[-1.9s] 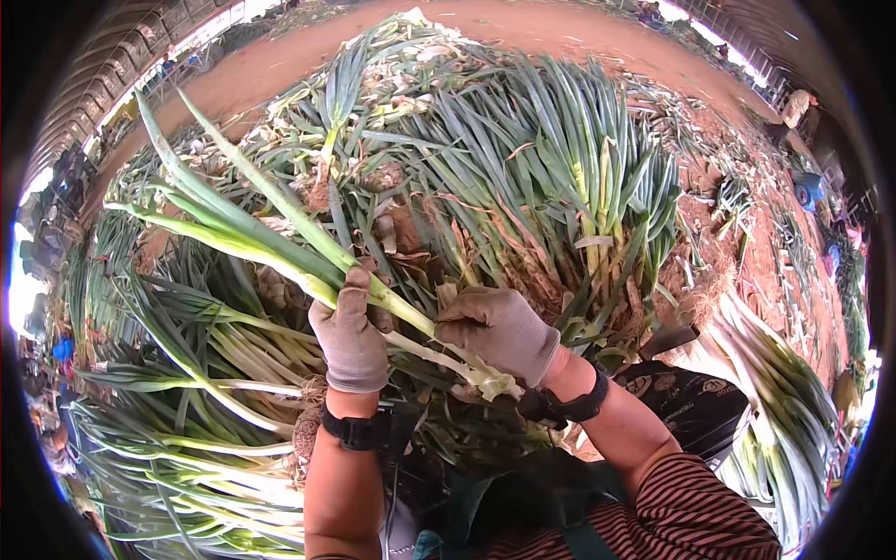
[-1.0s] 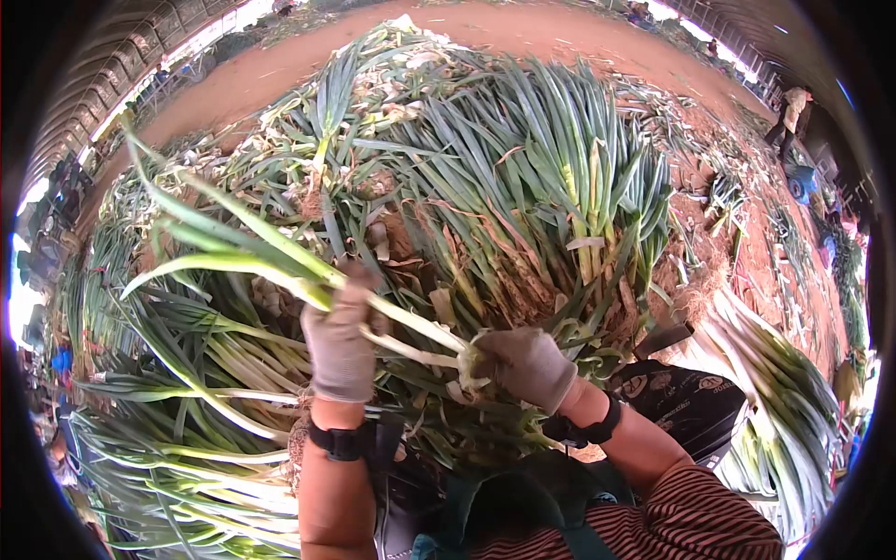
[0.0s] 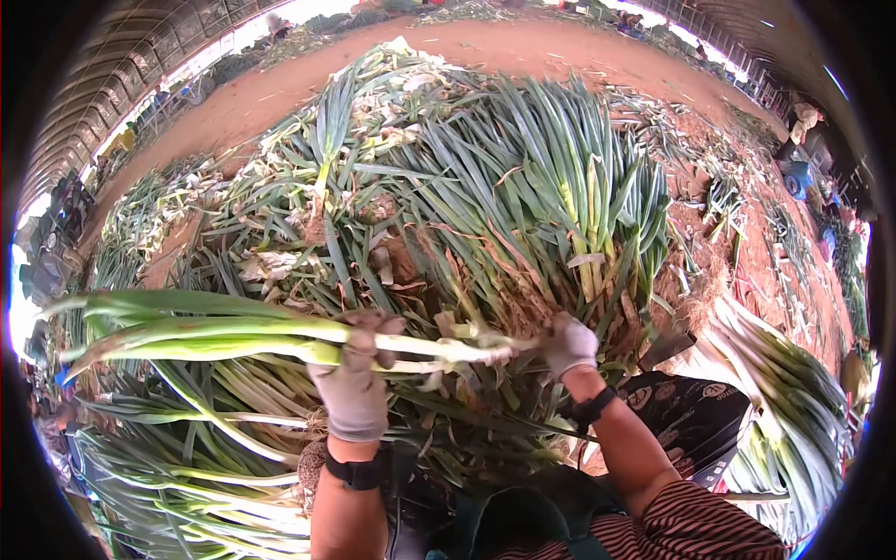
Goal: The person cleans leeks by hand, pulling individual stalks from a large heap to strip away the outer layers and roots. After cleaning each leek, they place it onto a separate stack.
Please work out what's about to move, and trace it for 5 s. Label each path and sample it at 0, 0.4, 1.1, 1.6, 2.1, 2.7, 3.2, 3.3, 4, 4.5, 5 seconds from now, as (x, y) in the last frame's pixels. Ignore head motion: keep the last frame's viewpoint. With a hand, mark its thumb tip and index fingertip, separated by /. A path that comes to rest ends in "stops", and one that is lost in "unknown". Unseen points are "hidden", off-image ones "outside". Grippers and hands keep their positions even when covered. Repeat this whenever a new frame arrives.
pair of slender leeks: (325, 340) (344, 327) (368, 319) (294, 354) (251, 465) (343, 514) (352, 525) (357, 527) (343, 543) (339, 538) (331, 532)
left hand: (356, 326)/(359, 317) (355, 312)/(362, 301) (332, 285)/(346, 278) (246, 332)/(259, 320) (196, 469)/(172, 430) outside/(309, 538) (340, 533)/(304, 522) (344, 530)/(317, 523) (363, 542)/(334, 525) (365, 529)/(344, 523) (316, 526)/(312, 522)
right hand: (545, 334)/(554, 334) (511, 337)/(495, 326) (554, 366)/(524, 428) (633, 391)/(635, 365) (500, 395)/(516, 327) (517, 368)/(520, 366) (517, 373)/(524, 351) (483, 404)/(488, 382) (419, 505)/(424, 488) (436, 505)/(446, 496) (588, 339)/(594, 331)

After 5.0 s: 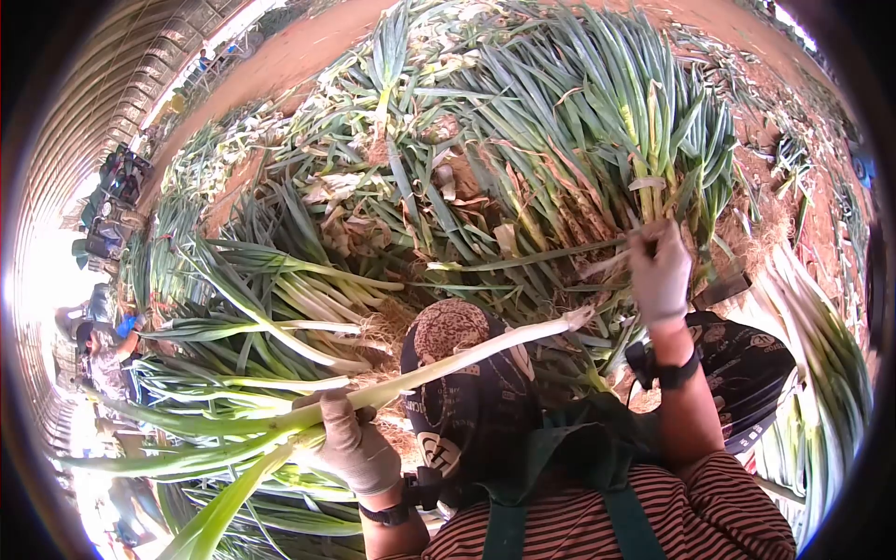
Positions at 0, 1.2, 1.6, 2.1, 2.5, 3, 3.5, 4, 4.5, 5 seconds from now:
pair of slender leeks: (343, 406) (353, 423) (366, 421) (361, 431) (379, 446) (382, 448) (367, 446) (337, 449) (351, 449) (312, 448)
left hand: (327, 395)/(330, 397) (340, 431)/(319, 416) (357, 424)/(334, 410) (379, 434)/(350, 435) (406, 461)/(392, 457) (405, 464)/(396, 459) (396, 463)/(369, 465) (349, 455)/(320, 467) (343, 448)/(325, 461) (301, 450)/(288, 441)
right hand: (634, 247)/(640, 239) (529, 309)/(548, 301) (460, 377)/(465, 369) (557, 264)/(569, 262) (447, 420)/(435, 400) (455, 395)/(452, 382) (619, 253)/(608, 257) (551, 329)/(559, 304) (579, 276)/(580, 270) (558, 336)/(566, 302)

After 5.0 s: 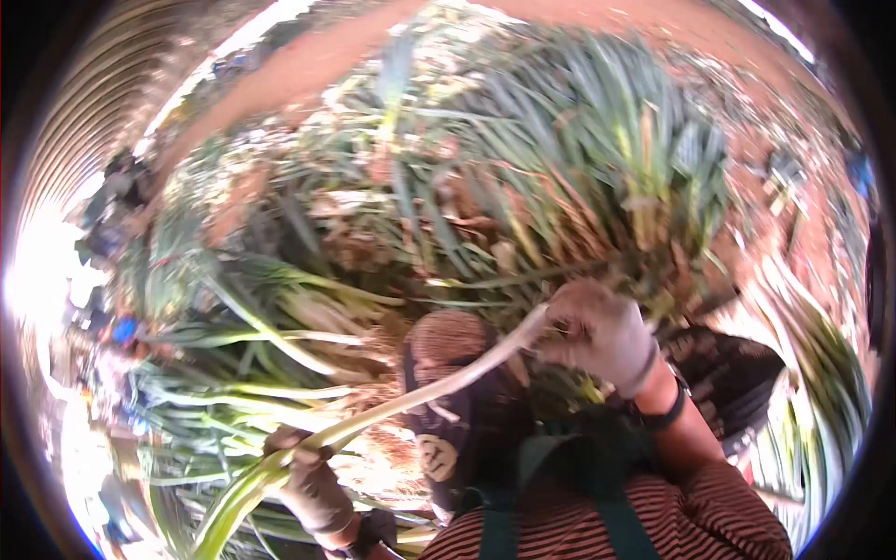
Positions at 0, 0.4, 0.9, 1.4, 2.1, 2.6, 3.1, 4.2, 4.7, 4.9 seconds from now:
pair of slender leeks: (319, 441) (287, 425) (240, 482) (239, 491) (226, 466) outside outside hidden hidden hidden
left hand: (306, 445)/(294, 437) (288, 419)/(293, 395) (221, 468)/(226, 459) (227, 479)/(232, 452) (193, 455)/(200, 441) outside outside outside (303, 435)/(295, 422) (414, 306)/(404, 288)
right hand: (552, 342)/(559, 311) (508, 416)/(514, 405) (572, 415)/(569, 393) (359, 439)/(374, 434) (459, 290)/(436, 196) (495, 230)/(502, 227) (504, 268)/(505, 257) (531, 282)/(530, 275) (629, 264)/(634, 260) (626, 251)/(627, 249)

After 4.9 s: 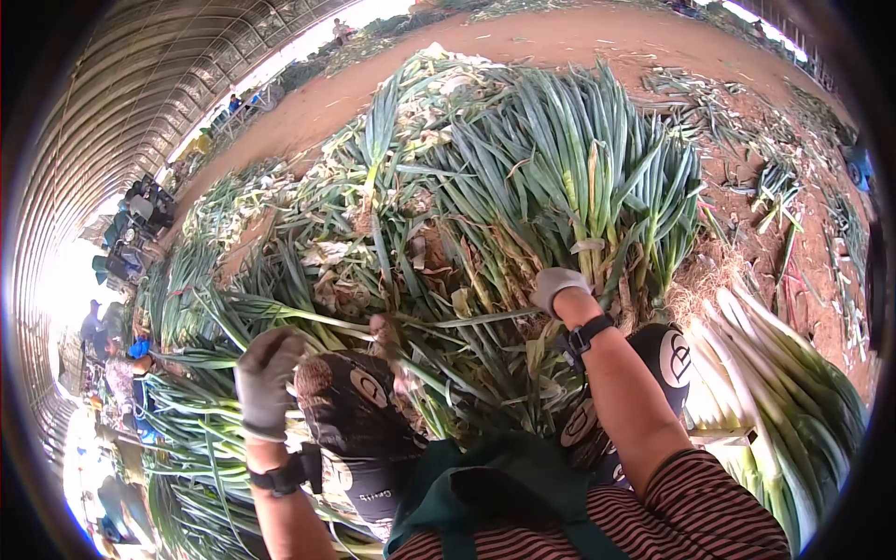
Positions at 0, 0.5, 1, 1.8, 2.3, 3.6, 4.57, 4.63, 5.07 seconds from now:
thick leek with broad leaves: (595, 207) (595, 207) (595, 207) (595, 207) (595, 207) (595, 207) (535, 225) (517, 235) (454, 241)
left hand: (294, 345)/(294, 333) (370, 320)/(371, 316) (340, 333)/(340, 328) (327, 352)/(317, 342) (375, 339)/(370, 331) (312, 346)/(314, 343) (417, 326)/(423, 331) (418, 326)/(424, 330) (415, 340)/(420, 339)
right hand: (541, 297)/(547, 295) (482, 317)/(496, 305) (466, 402)/(489, 400) (462, 401)/(488, 400) (463, 398)/(484, 395) (482, 314)/(499, 317) (528, 290)/(551, 279) (519, 305)/(540, 292) (483, 288)/(495, 280)

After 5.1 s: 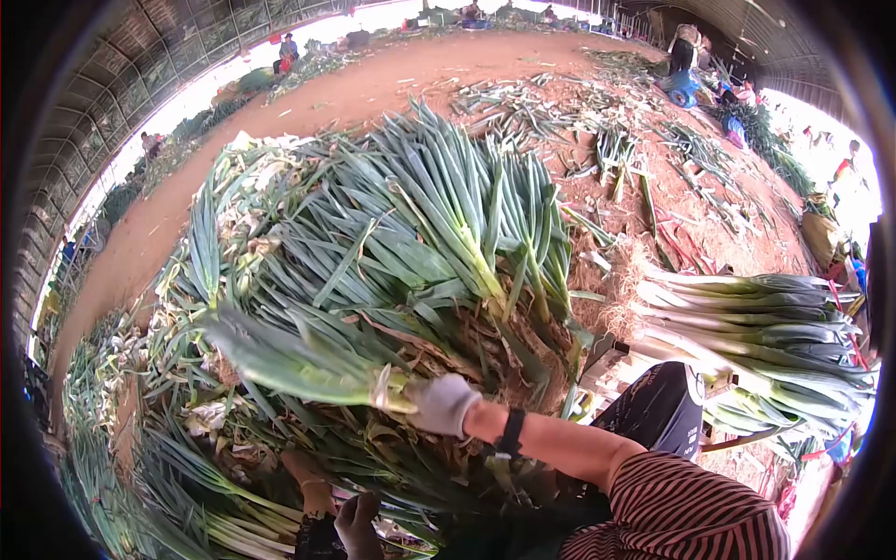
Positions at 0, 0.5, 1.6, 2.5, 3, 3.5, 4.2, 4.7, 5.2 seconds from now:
thick leek with broad leaves: (350, 382) (320, 555) hidden (341, 482) (313, 467) hidden hidden hidden hidden
unpeeled leek with fanned leaves: (476, 266) (476, 266) (476, 266) (476, 266) (457, 260) (380, 335) stops
unpeeled leek with blue-green leaves: (529, 263) (529, 263) (529, 263) (529, 263) (529, 263) (503, 274) (450, 296) stops
unpeeled leek with yellowish stem: hidden hidden hidden hidden hidden hidden hidden (424, 450) (400, 432)
left hand: (368, 501)/(370, 496) (348, 558)/(349, 557) (380, 511)/(389, 499) (390, 482)/(387, 479) (394, 486)/(390, 483) unknown
right hand: (410, 418)/(416, 401) (411, 548)/(391, 518) (565, 379)/(558, 374) (548, 281)/(555, 276) (479, 312)/(482, 298) unknown

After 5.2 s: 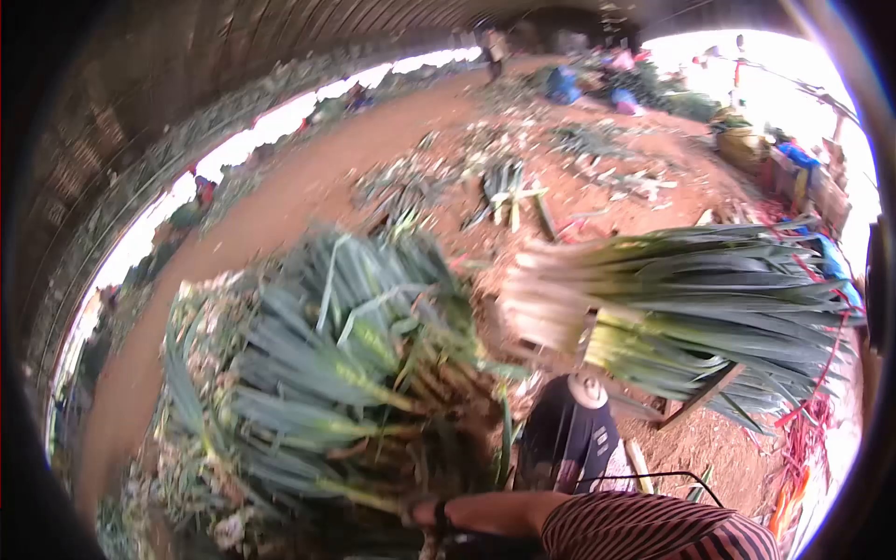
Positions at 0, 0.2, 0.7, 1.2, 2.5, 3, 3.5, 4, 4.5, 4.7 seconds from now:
thick leek with broad leaves: hidden outside outside (272, 509) (249, 528) outside (249, 549) (240, 537) (271, 491) (275, 478)
unpeeled leek with yellowish stem: (336, 489) (329, 474) (322, 427) (315, 437) stops
left hand: (375, 517)/(374, 516) (366, 537)/(367, 535) outside (295, 536)/(279, 523) (292, 551)/(316, 544) (390, 531)/(398, 529) outside/(283, 552) outside outside outside
right hand: (401, 505)/(408, 503) (408, 490)/(413, 484) (388, 449)/(383, 424) (397, 547)/(397, 523) outside/(386, 552) outside outside outside/(409, 556) (406, 536)/(411, 523) (413, 527)/(408, 517)

